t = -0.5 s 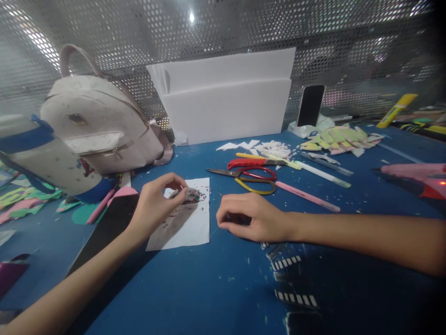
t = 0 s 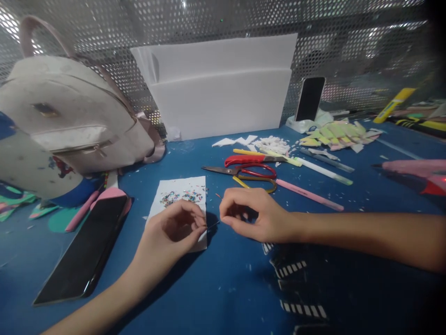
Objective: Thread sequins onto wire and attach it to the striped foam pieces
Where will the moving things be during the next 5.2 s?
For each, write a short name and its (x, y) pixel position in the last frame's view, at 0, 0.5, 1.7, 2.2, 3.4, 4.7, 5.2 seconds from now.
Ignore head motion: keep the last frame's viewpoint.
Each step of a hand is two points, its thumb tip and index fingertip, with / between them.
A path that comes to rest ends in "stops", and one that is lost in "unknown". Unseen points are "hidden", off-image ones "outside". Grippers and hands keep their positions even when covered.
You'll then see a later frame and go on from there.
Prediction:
thin wire strung with sequins: (217, 221) (217, 220) (216, 223) (217, 227) (216, 197) (217, 223) (217, 224)
left hand: (205, 225)/(203, 222) (206, 228)/(204, 220) (208, 228)/(203, 217) (209, 229)/(205, 219) (210, 240)/(212, 246) (165, 197)/(168, 198) (168, 196)/(168, 197)
right hand: (225, 221)/(227, 224) (225, 220)/(226, 223) (224, 221)/(227, 225) (224, 225)/(226, 230) (227, 235)/(228, 238) (223, 224)/(221, 227) (222, 224)/(219, 227)

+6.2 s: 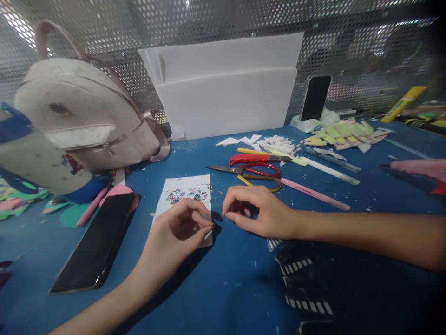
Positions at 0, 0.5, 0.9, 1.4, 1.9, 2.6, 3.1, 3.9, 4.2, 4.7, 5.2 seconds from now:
thin wire strung with sequins: (223, 216) (220, 218) (219, 217) (222, 215) (221, 215) (221, 215) (221, 215) (221, 194) (222, 194) (223, 197) (224, 198)
left hand: (212, 225)/(208, 216) (216, 232)/(214, 217) (215, 233)/(216, 215) (212, 228)/(211, 213) (212, 227)/(210, 213) (212, 227)/(212, 213) (213, 228)/(213, 212) (212, 227)/(212, 212) (206, 229)/(214, 235) (207, 243)/(218, 241) (209, 242)/(210, 243)
right hand: (230, 216)/(228, 218) (229, 219)/(227, 223) (230, 219)/(225, 224) (230, 215)/(228, 218) (230, 218)/(228, 222) (230, 216)/(226, 220) (230, 216)/(226, 221) (229, 217)/(226, 222) (231, 214)/(229, 216) (244, 228)/(244, 231) (243, 231)/(243, 233)

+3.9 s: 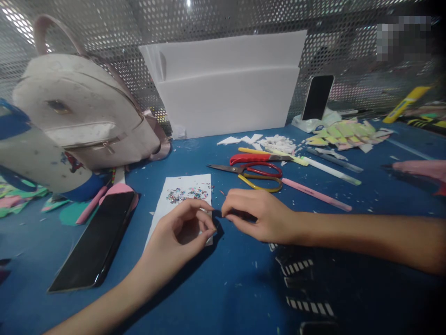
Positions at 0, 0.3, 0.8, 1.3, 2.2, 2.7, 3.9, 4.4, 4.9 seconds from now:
left hand: (213, 226)/(213, 211) (207, 229)/(215, 234) (207, 243)/(219, 241) (209, 242)/(210, 242) (210, 243)/(211, 243) (205, 240)/(219, 243) (210, 241)/(217, 244) (211, 240)/(218, 248) (213, 237)/(217, 245)
right hand: (230, 217)/(226, 222) (232, 214)/(230, 216) (245, 228)/(245, 230) (244, 231)/(244, 232) (244, 231)/(243, 234) (241, 235)/(243, 238) (229, 239)/(233, 241) stops

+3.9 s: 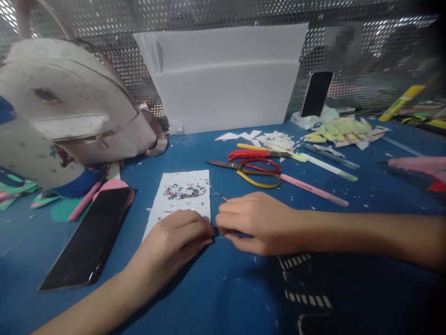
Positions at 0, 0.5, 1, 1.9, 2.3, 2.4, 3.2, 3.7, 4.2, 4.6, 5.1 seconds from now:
left hand: (208, 236)/(216, 240) (210, 236)/(217, 244) (211, 233)/(216, 241) (215, 230)/(217, 236) (216, 230)/(216, 226) (217, 229)/(215, 226) (204, 220)/(202, 211) (197, 214)/(197, 205) (170, 188)/(175, 180) (178, 196)/(184, 186) (175, 194)/(182, 186)
right hand: (228, 235)/(232, 237) (228, 235)/(232, 237) (226, 233)/(229, 236) (226, 230)/(224, 232) (225, 233)/(220, 231) (226, 233)/(220, 232) (229, 220)/(230, 222) (231, 226)/(233, 227) (226, 203)/(233, 206) stops

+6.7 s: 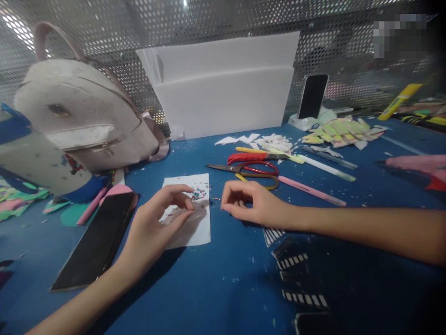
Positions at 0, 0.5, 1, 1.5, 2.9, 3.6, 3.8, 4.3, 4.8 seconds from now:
left hand: (191, 207)/(192, 192) (208, 227)/(198, 202) (208, 227)/(199, 203) (209, 228)/(200, 204) (221, 239)/(218, 217) (224, 244)/(222, 223) (223, 242)/(220, 221) (218, 243)/(218, 224) (171, 200)/(175, 201)
right hand: (223, 210)/(227, 211) (232, 229)/(233, 232) (232, 229)/(235, 231) (232, 230)/(234, 233) (226, 242)/(220, 242) (231, 239)/(226, 245) (231, 238)/(225, 246) (226, 239)/(225, 241) (224, 223)/(225, 227)

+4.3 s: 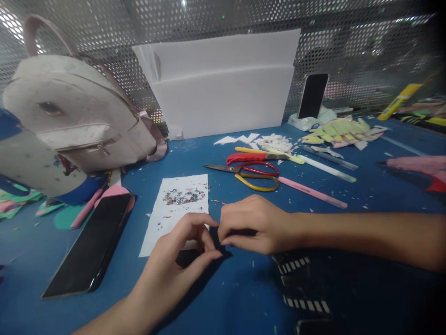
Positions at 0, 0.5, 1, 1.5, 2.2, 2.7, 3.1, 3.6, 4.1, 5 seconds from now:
left hand: (217, 247)/(217, 228) (169, 202)/(173, 203) (170, 202)/(174, 202) (169, 201)/(175, 200) (172, 201)/(171, 202) (185, 210)/(181, 213) (198, 221)/(196, 223) (192, 214)/(191, 214) (193, 214)/(196, 213) (189, 211)/(190, 215)
right hand: (226, 243)/(225, 246) (223, 227)/(225, 231) (224, 227)/(225, 231) (223, 228)/(225, 231) (223, 230)/(225, 232) (224, 228)/(226, 231) (223, 225)/(225, 227) (224, 226)/(225, 228) (223, 226)/(225, 228) (221, 218)/(224, 218)

